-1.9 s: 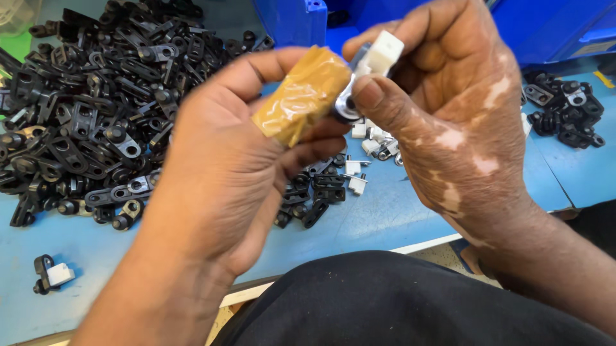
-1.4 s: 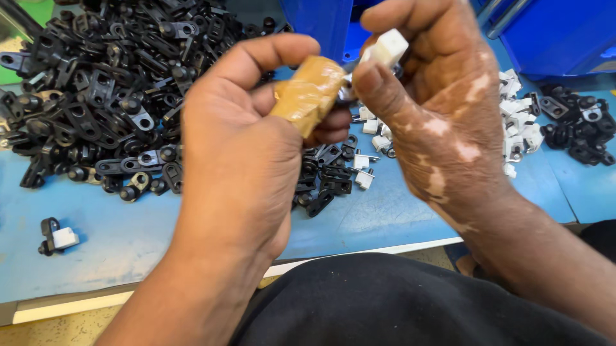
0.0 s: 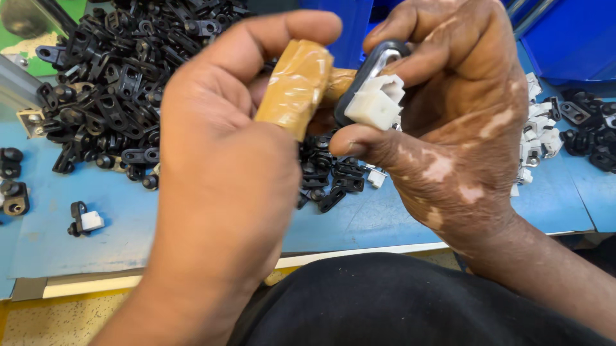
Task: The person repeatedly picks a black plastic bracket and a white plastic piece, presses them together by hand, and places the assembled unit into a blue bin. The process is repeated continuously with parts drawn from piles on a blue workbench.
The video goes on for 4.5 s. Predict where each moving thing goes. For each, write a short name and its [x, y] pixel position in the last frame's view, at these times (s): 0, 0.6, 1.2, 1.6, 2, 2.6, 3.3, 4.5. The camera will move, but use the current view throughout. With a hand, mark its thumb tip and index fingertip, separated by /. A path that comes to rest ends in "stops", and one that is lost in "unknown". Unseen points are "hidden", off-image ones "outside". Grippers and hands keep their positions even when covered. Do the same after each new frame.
black bracket with white piece: [372, 91] [129, 196] [120, 204] stops
black plastic bracket: hidden [223, 184] [237, 208] [212, 215] [277, 151] [330, 158] [324, 117] [359, 88]
white plastic piece: hidden hidden hidden [438, 200] [362, 155] [345, 150] [345, 118] [384, 65]
left hand: [331, 50]/[338, 15] [122, 203]/[112, 184] [215, 212]/[228, 184] [224, 215]/[219, 202] [268, 184]/[275, 136] [315, 172]/[325, 138] [300, 133]/[326, 130] [344, 82]/[339, 68]
right hand: [337, 151]/[397, 72] [390, 179]/[403, 150] [414, 197]/[414, 176] [425, 204]/[426, 189] [365, 149]/[353, 141] [343, 158]/[342, 144] [357, 140]/[359, 104] [372, 96]/[409, 53]

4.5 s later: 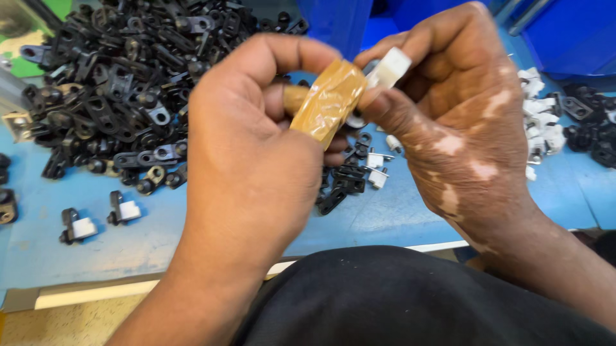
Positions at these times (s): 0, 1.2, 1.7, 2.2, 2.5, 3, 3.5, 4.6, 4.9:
black plastic bracket: [362, 91] [265, 101] [289, 115] [246, 136] [117, 182] hidden hidden [59, 198] [59, 198]
white plastic piece: [389, 69] [276, 145] [294, 137] [242, 165] [107, 204] hidden hidden [73, 194] [73, 194]
black plastic bracket: hidden hidden hidden hidden hidden hidden [210, 170] [318, 167] [339, 170]
white plastic piece: [377, 179] [377, 179] [377, 179] [377, 179] [377, 179] [377, 179] [377, 179] [377, 179] [405, 170]
left hand: [349, 87]/[344, 73] [263, 135]/[247, 91] [285, 118]/[282, 55] [256, 172]/[252, 143] [128, 196]/[119, 182] [123, 188]/[101, 178] [198, 199]/[193, 169] [299, 158]/[300, 141] [324, 148]/[328, 148]
right hand: [378, 101]/[413, 57] [303, 147]/[318, 102] [295, 170]/[343, 108] [256, 185]/[300, 122] [270, 212]/[272, 145] [406, 165]/[427, 139] [597, 141]/outside [392, 192]/[403, 165] [408, 169]/[399, 162]

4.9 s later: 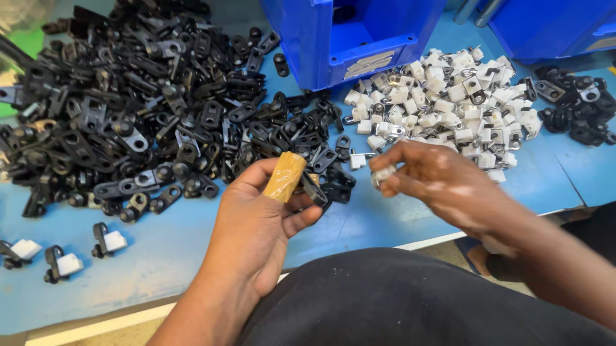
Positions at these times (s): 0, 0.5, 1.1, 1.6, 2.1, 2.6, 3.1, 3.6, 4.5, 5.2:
black plastic bracket: [312, 188] [330, 165] [325, 148] [324, 166] [328, 139] [320, 130] [291, 105] [294, 124] [302, 116] [133, 190]
white plastic piece: [383, 176] [345, 141] [335, 113] [344, 122] [369, 106] [364, 110] [347, 109] [310, 148] [304, 150] [149, 203]
left hand: [294, 170]/[298, 168] [303, 154]/[323, 159] [305, 154]/[306, 111] [314, 134]/[315, 120] [310, 121]/[311, 108] [306, 126]/[289, 93] [298, 141]/[271, 111] [284, 97]/[263, 67] [280, 140]/[262, 96] [24, 221]/[4, 215]
right hand: [381, 178]/[373, 171] [350, 157]/[347, 126] [332, 132]/[333, 113] [338, 156]/[349, 115] [339, 123]/[356, 83] [320, 135]/[330, 112] [321, 140]/[327, 106] [302, 176]/[318, 134] [281, 187]/[310, 119] [347, 181]/[354, 163]

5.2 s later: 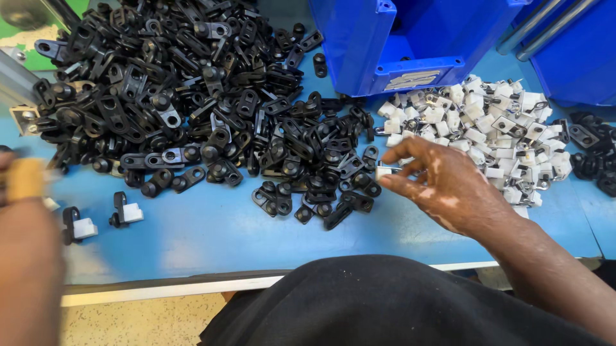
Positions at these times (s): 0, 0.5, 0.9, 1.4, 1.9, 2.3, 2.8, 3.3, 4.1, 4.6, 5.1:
black plastic bracket: [201, 152] [66, 188] stops
white plastic piece: [208, 168] [83, 190] stops
black plastic bracket: [266, 200] [271, 194] [316, 168] [366, 133] [394, 126] [378, 160] [373, 130] [376, 120] [383, 107] [404, 106] [328, 155]
white plastic piece: [384, 173] [387, 168] [420, 145] [425, 130] [421, 105] [414, 120] [417, 101] [414, 109] [400, 125] [393, 141] [336, 178]
left hand: [62, 168]/[45, 158] [291, 200]/[269, 183] [302, 175]/[309, 139] [339, 138]/[367, 145] [373, 137]/[385, 81] [355, 145]/[350, 100] [334, 123]/[322, 105] [338, 132]/[321, 104] [341, 110]/[330, 63] [358, 120]/[357, 65] [300, 171]/[307, 146]
right hand: [382, 181]/[390, 163] [379, 174]/[378, 159] [403, 154]/[400, 136] [397, 149]/[396, 115] [395, 118]/[390, 101] [385, 154]/[409, 109] [386, 115]/[419, 81] [375, 118]/[417, 89] [372, 156]/[388, 114] [353, 171]/[402, 110] [322, 217]/[335, 158]

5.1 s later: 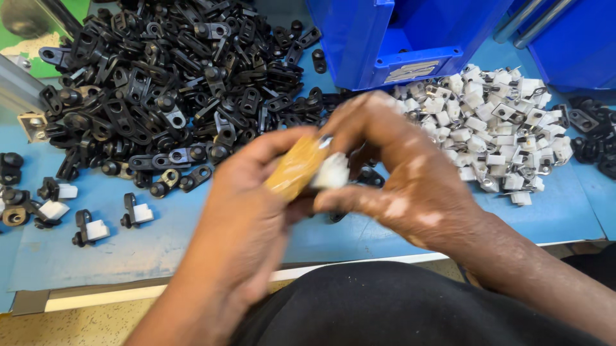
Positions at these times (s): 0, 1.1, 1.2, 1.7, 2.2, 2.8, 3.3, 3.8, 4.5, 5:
black plastic bracket: [323, 149] [25, 164] stops
white plastic piece: [332, 173] [42, 172] stops
black plastic bracket: hidden [267, 164] [297, 160] [370, 138] [358, 125] [396, 107] [400, 130] [435, 67] [452, 47] [415, 58]
white plastic piece: hidden [426, 150] [399, 152] [386, 115] [391, 121] [414, 81] [428, 90] [486, 40] [517, 44] [454, 74]
left hand: [298, 168]/[305, 142] [252, 184]/[259, 137] [273, 168]/[286, 139] [332, 133]/[354, 122] [337, 115]/[363, 132] [389, 132]/[387, 65] [398, 92]/[379, 39] [379, 109]/[367, 77] [407, 78]/[392, 50] [401, 65]/[392, 9]
right hand: [320, 212]/[332, 153] [412, 142]/[416, 140] [399, 135]/[399, 137] [387, 133]/[393, 99] [405, 135]/[404, 106] [417, 93]/[407, 78] [424, 126]/[449, 87] [449, 56]/[485, 33] [476, 57]/[471, 51] [431, 70]/[438, 44]

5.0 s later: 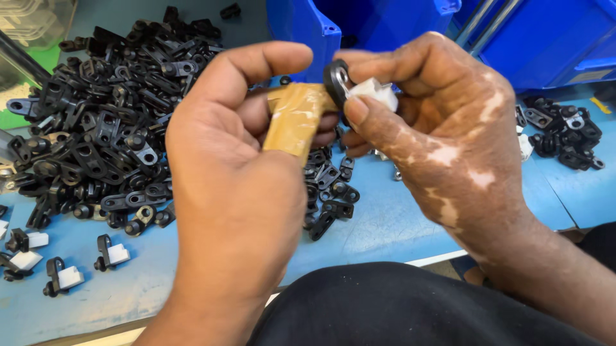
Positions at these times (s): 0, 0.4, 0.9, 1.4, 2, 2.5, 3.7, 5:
black plastic bracket: [338, 85] [362, 83] [360, 105] [333, 111] [307, 149] [298, 157] [1, 252] hidden
white plastic piece: [373, 96] [361, 121] [366, 125] [344, 128] [316, 169] [310, 167] outside hidden
left hand: [326, 92]/[312, 45] [347, 88]/[337, 52] [329, 132]/[325, 101] [302, 172]/[305, 157] [280, 214]/[314, 192] [277, 176]/[286, 160] [30, 253]/outside [167, 214]/[170, 191]
right hand: [350, 95]/[358, 71] [337, 161]/[382, 94] [339, 167]/[387, 105] [325, 166]/[362, 112] [293, 202]/[323, 155] [293, 199]/[318, 149] [204, 271]/[206, 234] [379, 161]/[387, 142]

